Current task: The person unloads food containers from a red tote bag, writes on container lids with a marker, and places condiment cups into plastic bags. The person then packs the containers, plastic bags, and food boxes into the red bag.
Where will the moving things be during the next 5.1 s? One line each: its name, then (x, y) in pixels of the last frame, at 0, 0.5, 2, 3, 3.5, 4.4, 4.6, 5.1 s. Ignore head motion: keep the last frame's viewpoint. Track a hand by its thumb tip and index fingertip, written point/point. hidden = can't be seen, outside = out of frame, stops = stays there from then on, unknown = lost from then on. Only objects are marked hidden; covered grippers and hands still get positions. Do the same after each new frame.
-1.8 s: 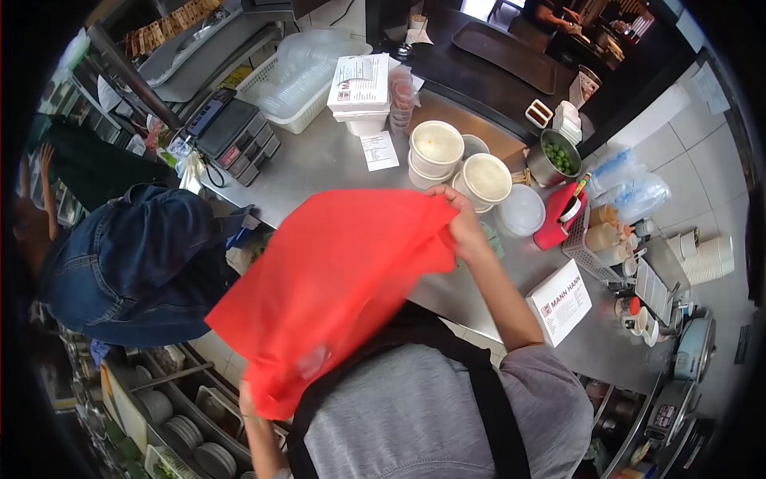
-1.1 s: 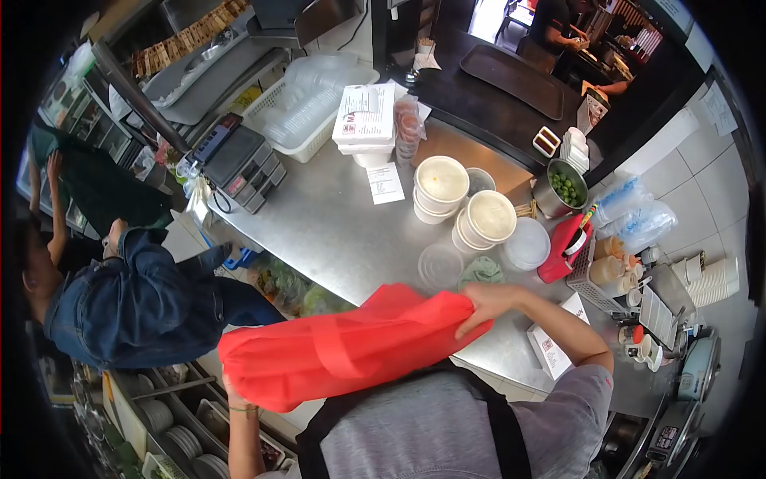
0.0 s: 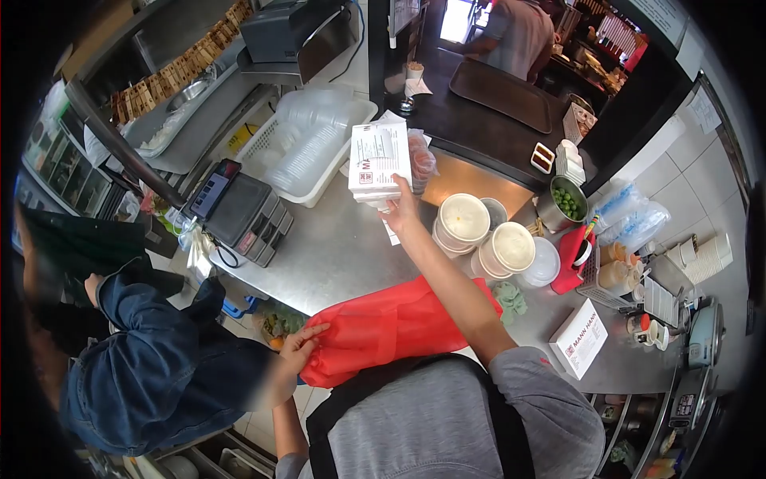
red tote bag: (389, 329) (387, 328) (404, 339) (404, 327) (415, 324) (419, 309) stops
white food box with taped receipt: (379, 159) (365, 189) (326, 235) stops
large white food tub with clear lid: (378, 204) (378, 204) (368, 285) (421, 309) (438, 300) (432, 282) stops
stack of lidded paper cups: (461, 223) (461, 223) (461, 223) (461, 223) (461, 223) (461, 223) (461, 217) (463, 194)
left hand: (316, 339)/(328, 323) (317, 341)/(329, 324) (322, 323)/(328, 299) (387, 352)/(390, 333) (392, 344)/(405, 312) (445, 222)/(439, 217) (441, 213)/(438, 218) (444, 193)/(435, 184)
right hand: (392, 172)/(394, 178) (392, 207)/(387, 205) (416, 278)/(399, 270) (441, 276)/(437, 282) (456, 267)/(451, 276) (487, 206)/(488, 202) (472, 216)/(469, 202) (477, 188)/(474, 171)

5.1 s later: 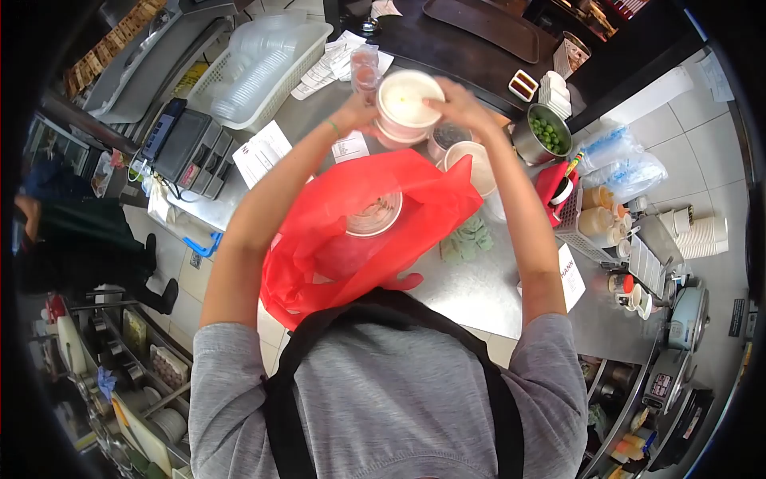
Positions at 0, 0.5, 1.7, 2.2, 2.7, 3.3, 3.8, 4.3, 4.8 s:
red tote bag: (365, 234) (365, 234) (339, 241) (337, 231) (354, 220) (355, 224) (353, 221) (339, 228) (349, 217)
stack of lidded paper cups: (408, 105) (358, 225) (289, 240) (301, 220) (310, 227) (311, 217) stops
lidded paper cup: (468, 166) (468, 166) (468, 166) (468, 166) (468, 166) (468, 166) (478, 165) (478, 247) (340, 259)
lidded paper cup: hidden hidden hidden hidden hidden hidden (471, 196) (413, 258) hidden
left hand: (388, 106)/(382, 99) (319, 217)/(321, 202) (271, 290)/(253, 251) (269, 285)/(265, 242) (329, 271)/(332, 258) (332, 277)/(318, 270) (355, 309)/(348, 263) (339, 305)/(343, 298) (338, 306)/(350, 290)
right hand: (423, 98)/(424, 81) (392, 209)/(388, 200) (326, 236)/(324, 238) (337, 224)/(334, 227) (331, 226)/(333, 227) (496, 199)/(486, 199) (485, 183)/(480, 184) (486, 229)/(483, 202) (364, 246)/(369, 244)

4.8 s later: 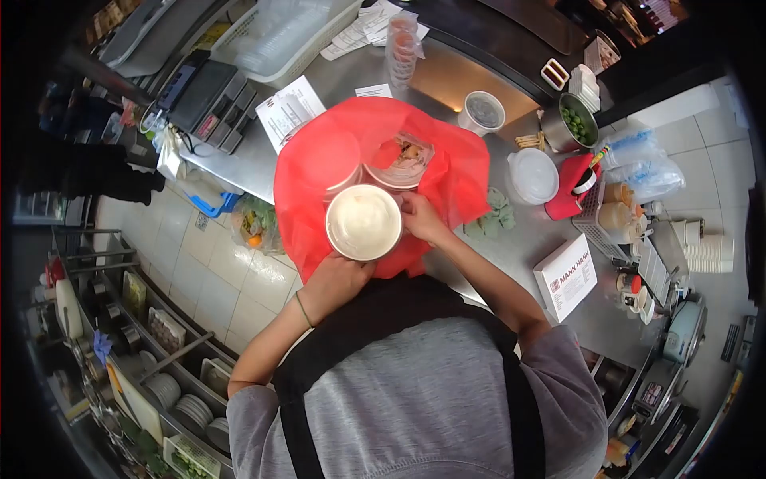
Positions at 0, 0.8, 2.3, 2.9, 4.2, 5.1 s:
red tote bag: (377, 180) (379, 177) (392, 159) (392, 159) (375, 165) (426, 184)
large white food tub with clear lid: (400, 159) (421, 179) (399, 153) (399, 153) hidden hidden
lidded paper cup: (364, 222) (372, 213) (407, 213) stops
white Mann Hann food box: (566, 277) (566, 277) (572, 274) (625, 283) (426, 117) (464, 137)
left hand: (361, 270)/(375, 254) (377, 257)/(380, 241) (570, 253)/(556, 249) (610, 285)/(606, 243) (414, 64)/(444, 49) (434, 164)/(451, 118)
right hand: (390, 210)/(395, 209) (435, 167)/(426, 160) (569, 309)/(560, 301) (612, 322)/(615, 303) (471, 119)/(461, 109) (488, 210)/(484, 205)

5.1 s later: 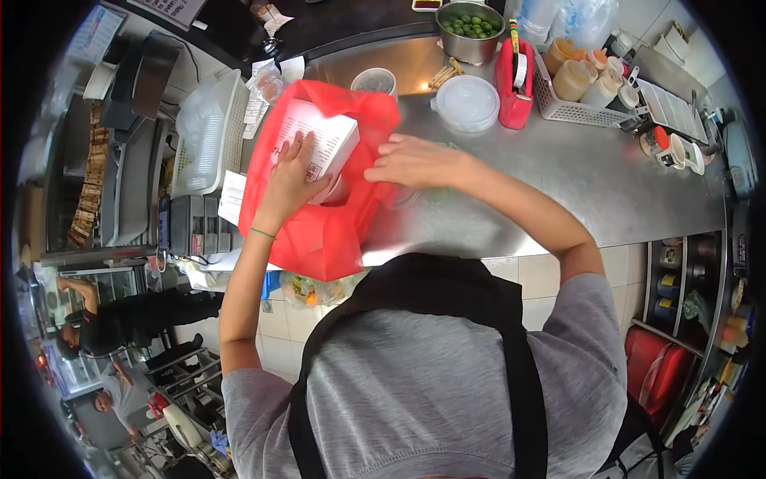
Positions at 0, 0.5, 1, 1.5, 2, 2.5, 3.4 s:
red tote bag: (317, 198) (321, 182) (304, 177) (293, 192) (293, 207) (293, 207) (239, 208)
white Mann Hann food box: (316, 141) (316, 142) (304, 168) (300, 177) (313, 161) (298, 177) (254, 171)
left hand: (325, 174)/(309, 131) (332, 181)/(308, 136) (279, 277)/(275, 235) (292, 201)/(276, 195) (277, 172)/(289, 165) (268, 188)/(286, 179) (213, 274)/(209, 262)
right hand: (390, 177)/(384, 176) (367, 119)/(375, 115) (316, 146)/(317, 122) (301, 155)/(294, 133) (308, 127)/(313, 105) (297, 145)/(300, 123) (237, 43)/(210, 23)

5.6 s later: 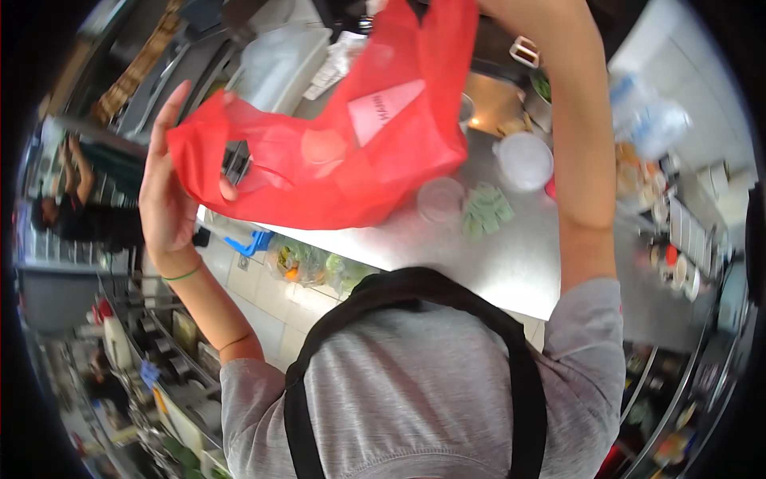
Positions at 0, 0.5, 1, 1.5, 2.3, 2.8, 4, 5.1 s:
red tote bag: hidden (308, 135) (302, 149) (364, 136) (357, 166) (350, 165) (340, 155) (324, 152)
lidded paper cup: (348, 199) (348, 199) (348, 199) (348, 199) (348, 199) (348, 199) (330, 185) (502, 251)
white Mann Hann food box: (385, 110) (388, 125) (391, 147) (375, 149) (330, 156) stops

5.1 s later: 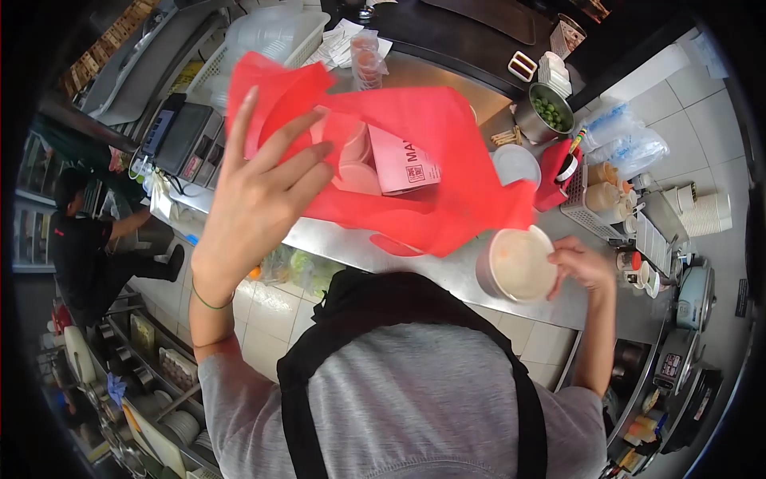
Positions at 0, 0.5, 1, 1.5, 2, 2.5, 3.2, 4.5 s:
red tote bag: (383, 162) (378, 193) (368, 189) (376, 181) (386, 180) (387, 173) (382, 181) (369, 167)
lidded paper cup: (518, 265) (512, 237) stops
lidded paper cup: (357, 180) (357, 180) (357, 180) (357, 180) (391, 205) (387, 201) (361, 210) (326, 185)
left hand: (304, 175)/(306, 164) (334, 257)/(336, 225) (331, 214)/(330, 198) (319, 208)/(327, 190) (356, 225)/(350, 224) (331, 189)/(323, 189) (335, 197)/(332, 199) (290, 132)/(305, 114)
right hand: (550, 255)/(544, 264) (557, 223)/(559, 223) (421, 224)/(423, 221) (377, 242)/(379, 228) (394, 216)/(388, 214) (373, 201)/(364, 199) (373, 211)/(365, 207) (352, 234)/(375, 189)

